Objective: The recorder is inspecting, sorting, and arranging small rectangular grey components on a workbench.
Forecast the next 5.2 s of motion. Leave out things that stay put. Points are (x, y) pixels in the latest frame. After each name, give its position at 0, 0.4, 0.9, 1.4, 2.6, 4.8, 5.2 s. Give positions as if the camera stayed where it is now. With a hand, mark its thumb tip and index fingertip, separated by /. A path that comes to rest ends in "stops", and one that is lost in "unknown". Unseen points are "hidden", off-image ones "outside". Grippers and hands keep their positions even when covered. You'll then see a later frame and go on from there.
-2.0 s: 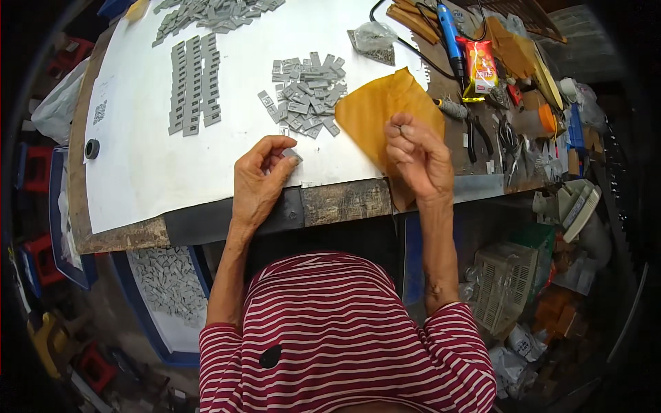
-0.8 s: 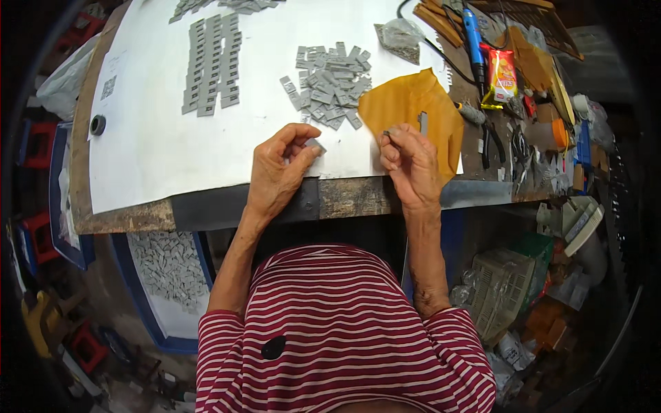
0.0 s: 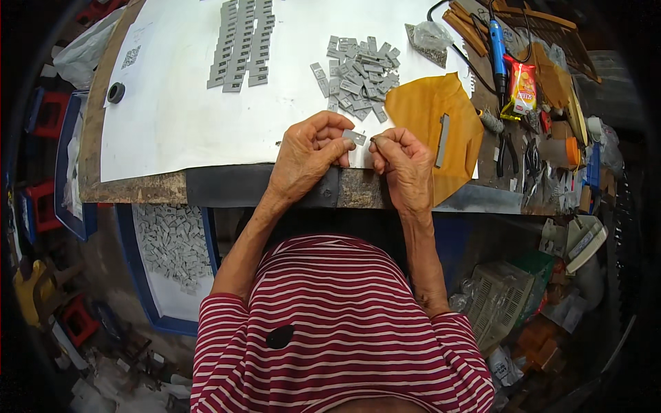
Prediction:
grey rectangular plastic piece: (354, 137) (355, 140) (353, 141) (351, 139) (338, 132) (216, 98) (219, 96)
tiny metal clip: (373, 139) (366, 141) (362, 142) (357, 142) hidden hidden hidden
left hand: (350, 143)/(352, 132) (353, 147)/(355, 134) (351, 147)/(354, 136) (350, 145)/(353, 135) (334, 139)/(332, 124) (216, 100)/(212, 93) (220, 97)/(210, 92)
right hand: (380, 138)/(378, 139) (373, 141)/(372, 142) (371, 139)/(370, 139) (366, 139)/(361, 138) (358, 126)/(346, 124) unknown

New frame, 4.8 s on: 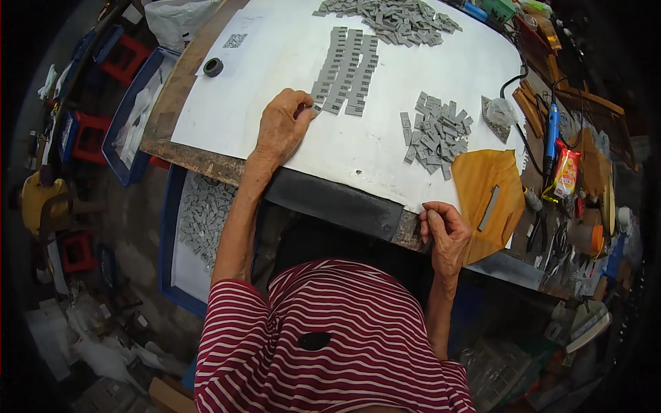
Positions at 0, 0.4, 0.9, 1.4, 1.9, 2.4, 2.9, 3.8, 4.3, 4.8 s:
grey rectangular plastic piece: (405, 121) (405, 121) (405, 121) (405, 121) (405, 121) (401, 124) (396, 128) (407, 157) stops
left hand: (311, 113)/(309, 105) (315, 112)/(306, 104) (314, 113)/(309, 106) (335, 114)/(326, 114) (383, 146)/(384, 142) (396, 121)/(406, 117) (386, 128)/(390, 124) (393, 159)/(400, 151) stops

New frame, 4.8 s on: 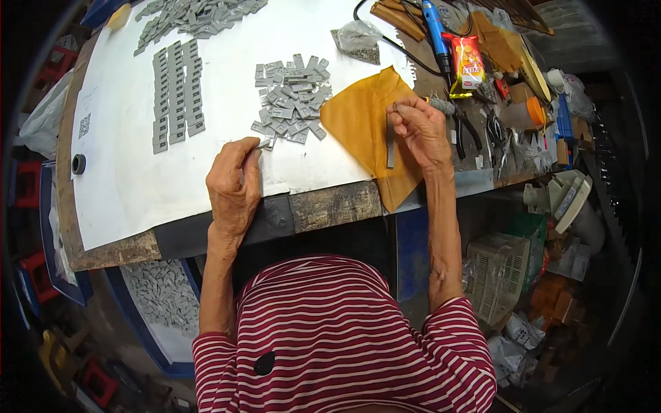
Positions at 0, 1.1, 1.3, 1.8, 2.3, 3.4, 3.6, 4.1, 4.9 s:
grey rectangular plastic piece: (262, 144) (264, 144) (264, 144) (268, 152) (282, 157) stops
tiny metal clip: (395, 107) (369, 126) (363, 128) (353, 140) (317, 154) (324, 148) (358, 135) (363, 132) (315, 154)
right hand: (403, 106)/(398, 103) (377, 126)/(373, 119) (372, 127)/(367, 121) (367, 141)/(358, 137) (324, 153)/(319, 150) (329, 147)/(327, 143) (363, 133)/(361, 131) (368, 126)/(365, 131) (321, 154)/(317, 153)

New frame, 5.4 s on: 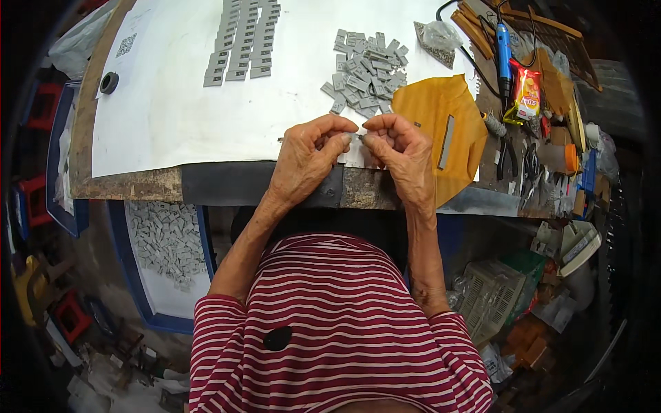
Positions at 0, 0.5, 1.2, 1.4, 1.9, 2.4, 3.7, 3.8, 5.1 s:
grey rectangular plastic piece: (352, 137) (353, 139) (360, 143) (359, 144) (347, 142) (345, 137) (217, 100) (216, 100) (210, 93)
left hand: (346, 140)/(355, 132) (346, 138)/(355, 135) (353, 151)/(360, 133) (351, 149)/(357, 135) (343, 149)/(346, 133) (336, 146)/(338, 131) (216, 104)/(213, 97) (215, 103)/(212, 96) (271, 111)/(277, 99)
right hand: (367, 139)/(367, 127) (364, 141)/(361, 131) (367, 135)/(367, 128) (368, 140)/(367, 134) (361, 136)/(357, 135) (357, 131)/(352, 130) (371, 152)/(364, 150) (373, 153)/(365, 151) (414, 126)/(418, 124)

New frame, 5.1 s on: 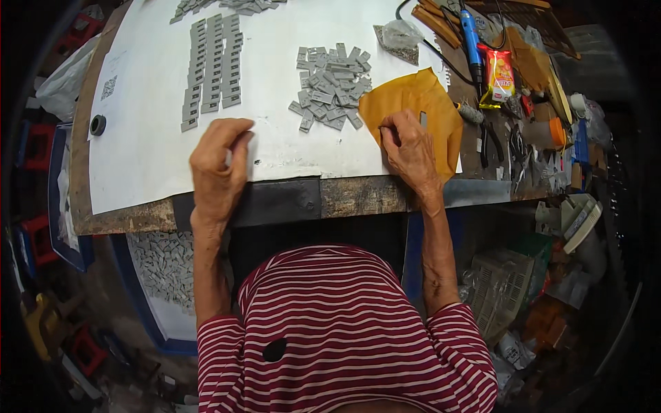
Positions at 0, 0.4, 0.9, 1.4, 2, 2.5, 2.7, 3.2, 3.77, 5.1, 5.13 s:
grey rectangular plastic piece: (296, 108) (298, 107) hidden hidden (337, 161) (335, 193) (327, 195) (317, 194) (322, 208) (337, 204) (338, 204)
tiny metal clip: hidden hidden (383, 133) (364, 143) (376, 159) (366, 179) (354, 181) (339, 185) (348, 188) (343, 212) (344, 211)
left hand: (244, 136)/(248, 125) (305, 131)/(306, 120) (310, 130)/(301, 122) (309, 130)/(301, 128) (340, 171)/(340, 150) (338, 202)/(336, 185) (329, 204)/(328, 188) (318, 201)/(321, 181) (318, 203)/(314, 190) (328, 202)/(332, 196) (329, 202)/(334, 197)
right hand: (388, 129)/(391, 126) (391, 130)/(395, 127) (385, 138)/(389, 140) (369, 144)/(369, 148) (383, 159)/(376, 149) (370, 174)/(365, 168) (358, 176)/(353, 170) (347, 179)/(341, 170) (355, 177)/(348, 178) (354, 202)/(348, 193) (354, 202)/(348, 194)

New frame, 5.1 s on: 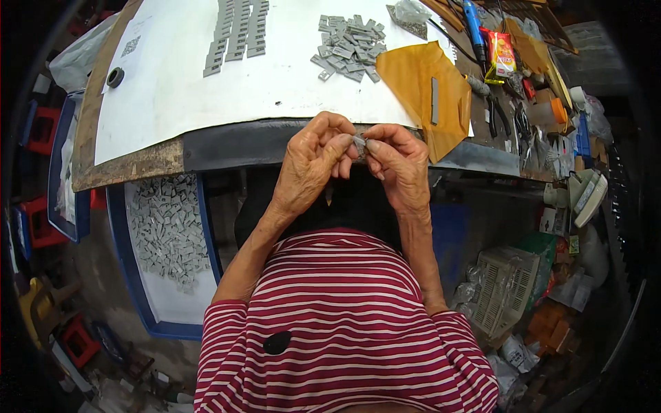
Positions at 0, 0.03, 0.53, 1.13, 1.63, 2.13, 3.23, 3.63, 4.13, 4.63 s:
grey rectangular plastic piece: (357, 142) (358, 142) (353, 138) (352, 139) (348, 129) (301, 101) (211, 86) (212, 84) stops
tiny metal clip: (366, 142) (366, 142) hidden hidden (355, 127) hidden hidden hidden hidden hidden
left hand: (349, 136)/(353, 133) (350, 137)/(354, 134) (343, 142)/(349, 131) (343, 137)/(351, 131) (344, 133)/(344, 127) (297, 111)/(294, 99) (207, 91)/(203, 83) (207, 88)/(202, 85) (216, 89)/(201, 81) (217, 84)/(200, 82)
right hand: (374, 141)/(367, 134) (374, 141)/(367, 134) (366, 138)/(364, 131) (360, 139)/(355, 136) (362, 122)/(355, 122) (347, 99)/(335, 101) (346, 108)/(339, 107) (347, 107)/(340, 106) (346, 110)/(341, 107) (341, 109)/(336, 106)

